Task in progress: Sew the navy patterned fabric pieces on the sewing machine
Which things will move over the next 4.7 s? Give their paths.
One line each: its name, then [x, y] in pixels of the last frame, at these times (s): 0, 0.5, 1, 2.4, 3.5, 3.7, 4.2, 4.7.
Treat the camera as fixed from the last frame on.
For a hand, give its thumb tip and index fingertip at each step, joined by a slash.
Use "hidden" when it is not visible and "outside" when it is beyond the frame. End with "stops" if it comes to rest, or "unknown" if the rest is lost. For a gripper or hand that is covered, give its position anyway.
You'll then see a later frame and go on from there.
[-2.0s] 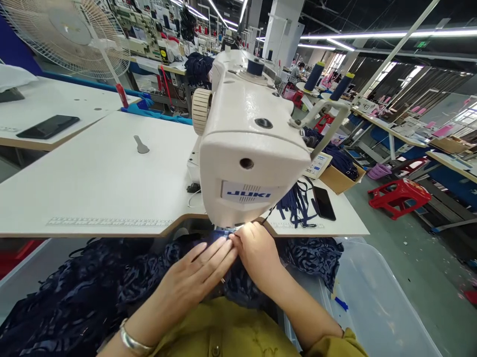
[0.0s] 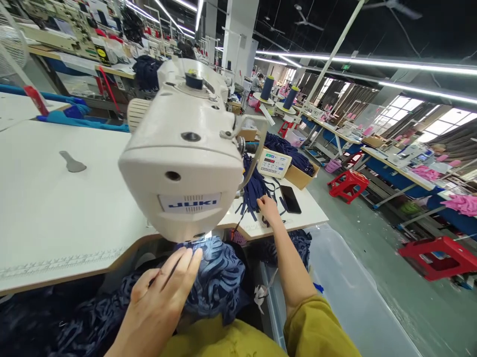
navy patterned fabric garment: [212, 278] [203, 295] [209, 281] [210, 271] [208, 265] [209, 265] stops
navy strap with slider: [261, 199] [230, 237] [223, 229] [209, 244] hidden hidden hidden hidden
left hand: [177, 282]/[204, 253] [184, 299]/[200, 277] [186, 295]/[210, 273] [200, 278]/[210, 257] [209, 265]/[204, 248] [208, 266]/[201, 249] [208, 269]/[208, 252] [208, 266]/[209, 248]
right hand: [257, 200]/[260, 204] [226, 239]/[229, 239] [215, 234]/[218, 232] [211, 234]/[209, 238] [203, 229]/[192, 229] [201, 229]/[191, 221] [204, 231]/[195, 234] [205, 229]/[199, 229]

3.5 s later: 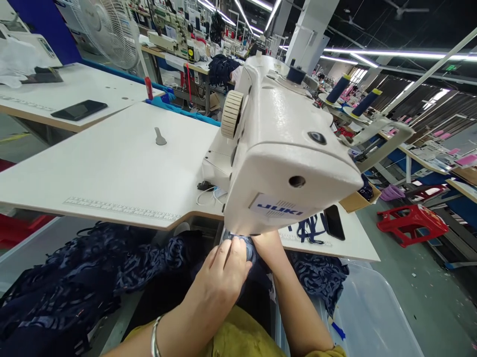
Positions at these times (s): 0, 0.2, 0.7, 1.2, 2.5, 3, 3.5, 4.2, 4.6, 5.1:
navy patterned fabric garment: [247, 260] [249, 260] [250, 259] [250, 260] [239, 264] hidden hidden [234, 295] [235, 294] [234, 291]
navy strap with slider: hidden hidden hidden hidden hidden [255, 236] [277, 264] [239, 272] [241, 274] [238, 276]
left hand: [249, 260]/[248, 242] [247, 261]/[244, 242] [247, 263]/[250, 247] [249, 261]/[251, 243] [229, 267]/[230, 243] unknown
right hand: [247, 222]/[238, 218] [246, 221]/[239, 210] [248, 224]/[239, 224] [248, 222]/[243, 220] [245, 221]/[242, 215] [281, 215]/[277, 221] [343, 235]/[333, 235] [252, 276]/[243, 273] [243, 278]/[238, 273] [242, 275]/[238, 283]

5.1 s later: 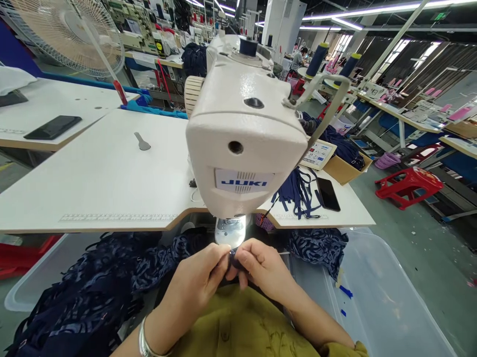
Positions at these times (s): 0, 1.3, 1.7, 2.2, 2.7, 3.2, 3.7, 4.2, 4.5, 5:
navy patterned fabric garment: [231, 270] [236, 266] [239, 266] [238, 272] [237, 273] [229, 262] [229, 243] [239, 242] [240, 242] [237, 262]
navy strap with slider: [233, 257] [251, 243] [246, 240] [260, 245] [255, 241] [237, 230] [239, 225] [240, 225] [238, 225] [252, 228]
left hand: [226, 260]/[233, 256] [230, 267]/[229, 272] [236, 260]/[231, 262] [239, 268]/[241, 265] [237, 264]/[237, 261] [227, 251]/[219, 237] [227, 256]/[243, 244] [229, 248]/[240, 235] [228, 251]/[242, 240] [237, 251]/[236, 233]
right hand: [237, 255]/[235, 263] [247, 245]/[247, 236] [249, 258]/[242, 254] [251, 257]/[247, 259] [246, 257]/[244, 257] [238, 239]/[233, 237] [240, 226]/[243, 223] [245, 213]/[246, 214] [245, 220]/[249, 227] [245, 241]/[246, 246]

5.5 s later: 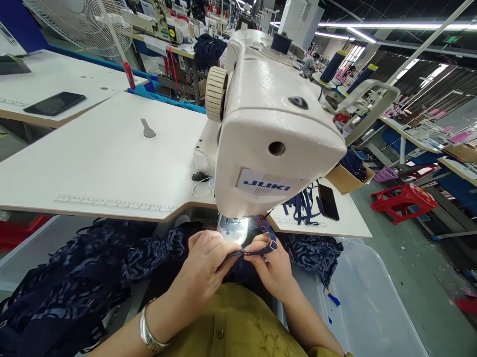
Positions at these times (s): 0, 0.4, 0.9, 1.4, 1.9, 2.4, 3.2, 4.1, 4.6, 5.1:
navy patterned fabric garment: [237, 270] [239, 273] [239, 273] [236, 244] [243, 242] [245, 244] [245, 244] [239, 247] [243, 253] [263, 261]
navy strap with slider: [268, 241] [274, 257] [266, 258] [247, 224] [243, 226] [242, 226] [244, 226] [238, 224] [246, 226] hidden
left hand: [235, 253]/[240, 249] [234, 254]/[241, 245] [234, 257]/[239, 258] [222, 256]/[242, 245] [225, 247]/[243, 234] [225, 246]/[244, 232] [235, 247]/[245, 231] [229, 247]/[240, 237] [232, 248]/[243, 234] [238, 276]/[246, 255]
right hand: [246, 254]/[245, 253] [247, 258]/[243, 264] [247, 258]/[236, 266] [242, 229]/[245, 223] [247, 211]/[242, 214] [243, 208]/[239, 213] [243, 206]/[234, 204] [241, 220]/[235, 221] [234, 265]/[229, 261] [277, 239]/[269, 256]

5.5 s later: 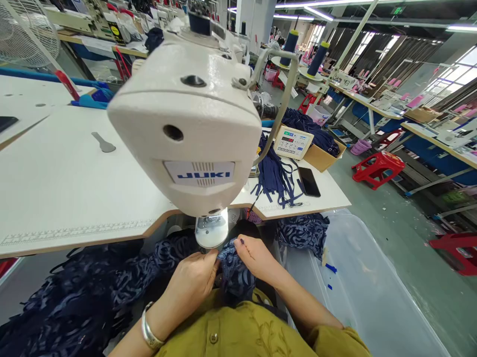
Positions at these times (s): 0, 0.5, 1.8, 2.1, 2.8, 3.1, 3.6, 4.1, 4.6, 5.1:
navy patterned fabric garment: [234, 272] [232, 259] [221, 245] stops
left hand: [217, 260]/[219, 266] [224, 263]/[230, 261] [201, 244]/[219, 229] [199, 243]/[215, 226] [200, 241]/[215, 222] [199, 240]/[214, 222] [203, 238]/[216, 223] [209, 242]/[217, 223] [203, 248]/[220, 228] [203, 246]/[218, 225]
right hand: [236, 240]/[243, 254] [233, 237]/[233, 249] [226, 212]/[227, 210] [228, 209]/[225, 209] [227, 209]/[227, 213] [226, 208]/[222, 211] [227, 209]/[222, 211] [228, 210]/[227, 211] stops

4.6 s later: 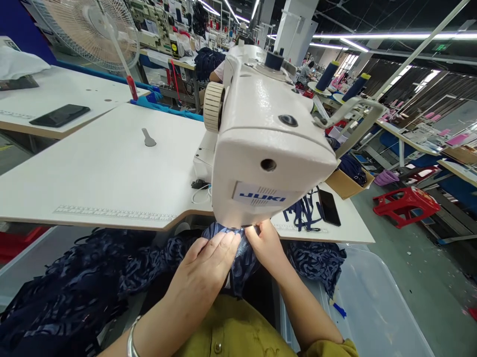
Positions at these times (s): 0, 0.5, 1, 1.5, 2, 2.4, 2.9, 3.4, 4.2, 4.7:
navy patterned fabric garment: [237, 258] [238, 258] [238, 257] [238, 259] [233, 262] [256, 299] [230, 269] [237, 261] [224, 264] hidden
navy strap with slider: hidden hidden hidden hidden hidden hidden [290, 194] [271, 229] [257, 224] [257, 225]
left hand: [223, 257]/[241, 240] [224, 256]/[239, 237] [221, 255]/[236, 238] [223, 255]/[239, 239] [224, 272]/[241, 249] [254, 274]/[249, 263] [229, 251]/[236, 234] [236, 261]/[246, 248] [226, 258]/[242, 247] unknown
right hand: [248, 224]/[246, 221] [249, 224]/[248, 223] [248, 225]/[244, 220] [248, 223]/[246, 222] [247, 245]/[241, 254] [262, 252]/[257, 250] [289, 196]/[287, 194] [272, 227]/[267, 227] [243, 233]/[245, 220] [243, 233]/[246, 222]

